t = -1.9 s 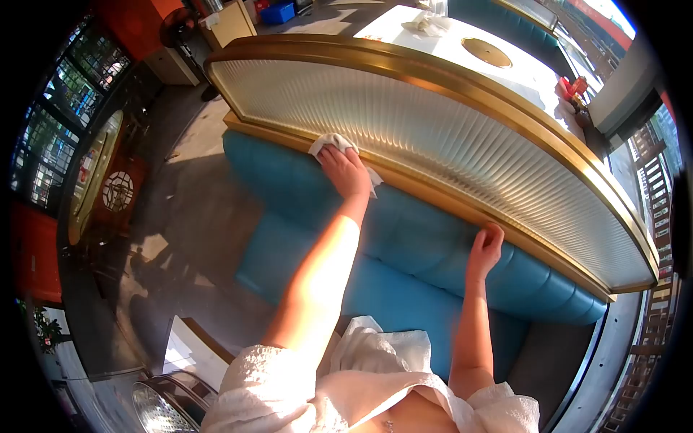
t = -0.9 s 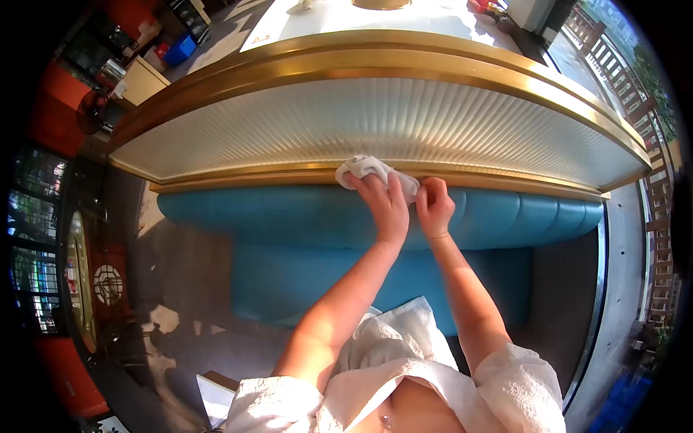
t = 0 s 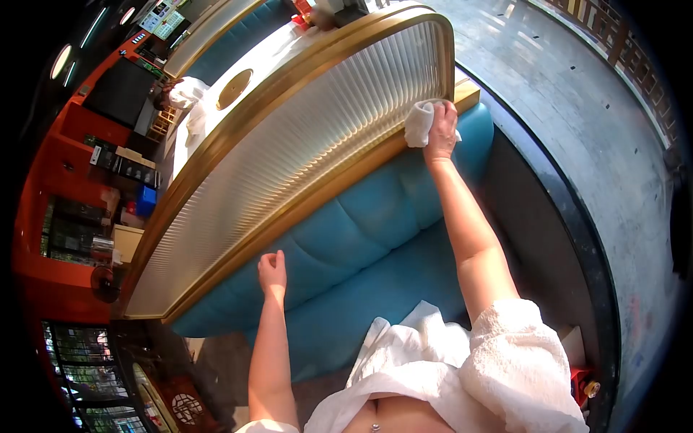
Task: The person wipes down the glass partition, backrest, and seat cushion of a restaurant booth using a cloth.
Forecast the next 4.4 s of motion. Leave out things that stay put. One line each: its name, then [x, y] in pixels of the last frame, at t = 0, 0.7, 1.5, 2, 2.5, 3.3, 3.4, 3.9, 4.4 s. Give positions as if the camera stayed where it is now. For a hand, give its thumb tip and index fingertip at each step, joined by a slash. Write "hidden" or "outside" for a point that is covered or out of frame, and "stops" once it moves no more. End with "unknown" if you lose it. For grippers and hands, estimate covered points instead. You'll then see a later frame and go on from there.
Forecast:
white cleaning cloth: [422, 123] [466, 98] [352, 217] [372, 253] [389, 174] [473, 177] [480, 146] [482, 186] [458, 210]
left hand: [282, 249]/[277, 254] [295, 251]/[269, 254] [296, 250]/[272, 252] [352, 238]/[353, 242] [350, 186]/[341, 203] [345, 187]/[341, 214] stops
right hand: [428, 117]/[431, 109] [466, 102]/[468, 90] [359, 191]/[357, 198] [379, 225]/[382, 226] [403, 158]/[423, 142] [472, 165]/[475, 165] [472, 137]/[483, 130] [476, 166]/[480, 162] [454, 198]/[450, 200]

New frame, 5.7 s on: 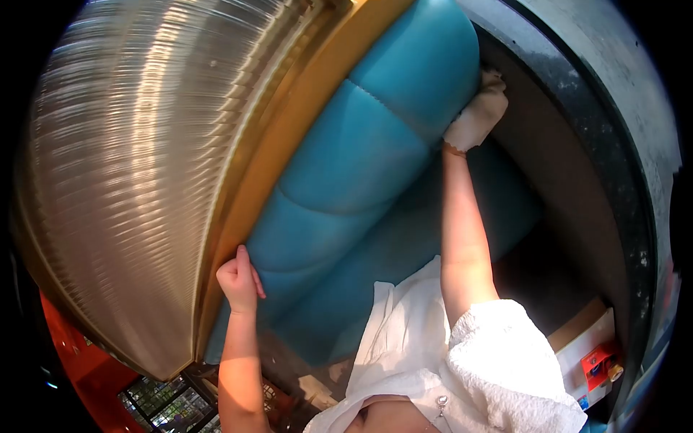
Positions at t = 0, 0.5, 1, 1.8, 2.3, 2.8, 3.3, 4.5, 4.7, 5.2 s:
white cleaning cloth: [478, 115] [432, 173] [355, 199] [384, 199] [292, 248] [317, 239] [354, 228] [297, 255] [307, 242] [313, 233]
left hand: [239, 246]/[253, 281] [239, 246]/[252, 280] [243, 249]/[253, 282] [211, 297]/[218, 320] [211, 303]/[217, 321] [212, 299]/[217, 319] [210, 297]/[217, 318] [200, 312]/[203, 330] [198, 304]/[200, 323] [178, 292]/[183, 314]
right hand: [491, 83]/[474, 83] [436, 157]/[429, 157] [344, 179]/[365, 159] [390, 181]/[384, 183] [283, 235]/[287, 232] [309, 231]/[321, 218] [355, 215]/[358, 208] [279, 243]/[291, 238] [301, 228]/[310, 223] [315, 220]/[315, 220]

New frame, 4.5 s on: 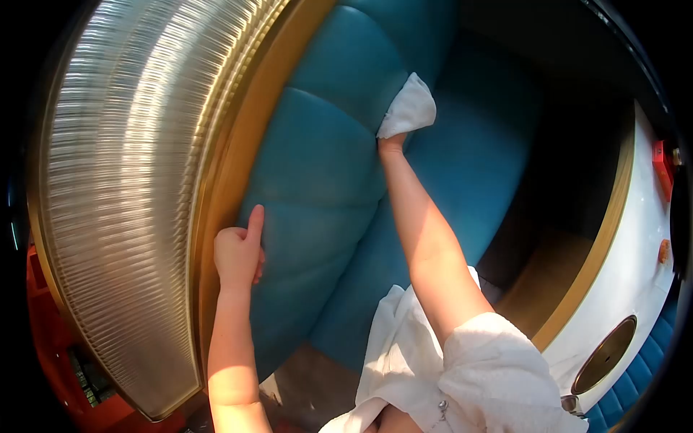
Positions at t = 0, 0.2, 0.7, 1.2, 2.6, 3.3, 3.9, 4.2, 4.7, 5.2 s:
white cleaning cloth: [409, 108] [400, 123] [387, 144] [331, 122] [327, 210] [377, 232] [398, 208] [376, 235] [278, 313] [381, 251]
left hand: [260, 206]/[257, 258] [248, 214]/[247, 258] [218, 177]/[217, 226] [283, 205]/[287, 255] [295, 323]/[293, 343] [256, 332]/[256, 361] [251, 332]/[254, 360] [259, 328]/[259, 356] [273, 341]/[272, 358] [269, 328]/[270, 356]
right hand: [386, 97]/[403, 83] [391, 107]/[404, 95] [388, 128]/[386, 130] [306, 156]/[315, 119] [300, 231]/[316, 202] [380, 221]/[374, 220] [394, 207]/[395, 202] [369, 229]/[368, 227] [281, 322]/[283, 315] [385, 239]/[379, 237]

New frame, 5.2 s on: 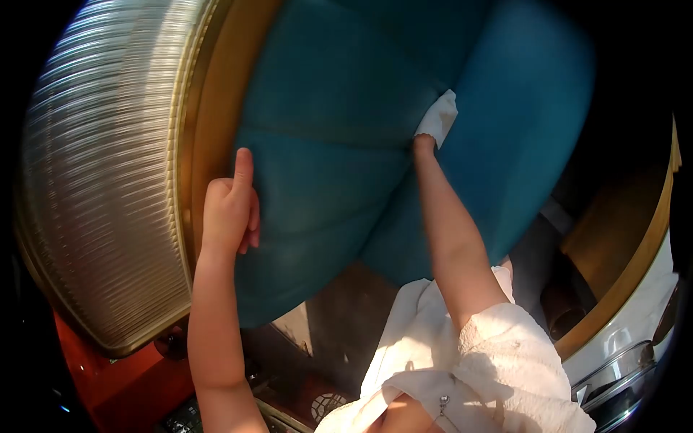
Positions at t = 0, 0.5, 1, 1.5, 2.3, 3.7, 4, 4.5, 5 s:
white cleaning cloth: [439, 118] [386, 148] [267, 233] [413, 161] [302, 235] [286, 289] [249, 301] [360, 260] [337, 277]
left hand: [244, 146]/[244, 219] [245, 160]/[248, 227] [220, 318]/[205, 308] [240, 322]/[235, 302] [241, 337]/[234, 316] [234, 343]/[221, 324] [237, 340]/[222, 322] [235, 340]/[223, 317] [234, 335]/[222, 318]
right hand: [442, 100]/[434, 100] [371, 143]/[372, 134] [253, 253]/[248, 225] [418, 141]/[411, 146] [274, 246]/[273, 232] [262, 294]/[260, 284] [247, 306]/[250, 291] [355, 252]/[361, 245] [329, 260]/[318, 252]

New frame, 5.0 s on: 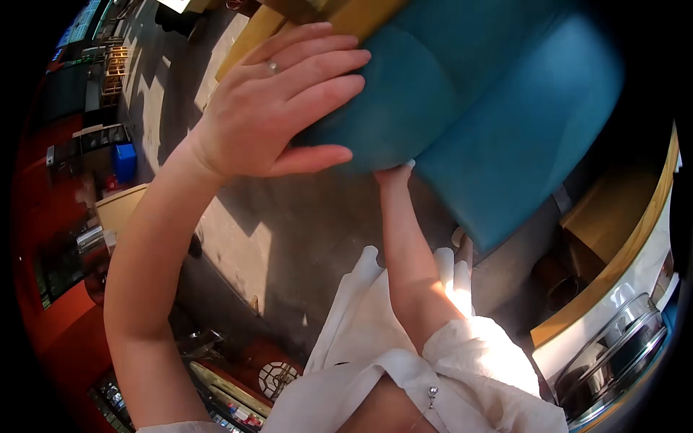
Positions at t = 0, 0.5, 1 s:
white cleaning cloth: [409, 165] [350, 176] [359, 199]
left hand: [343, 145]/[355, 75] [331, 147]/[345, 82] [320, 146]/[358, 82]
right hand: [406, 140]/[394, 127] [373, 145]/[344, 121] [378, 194]/[334, 167]

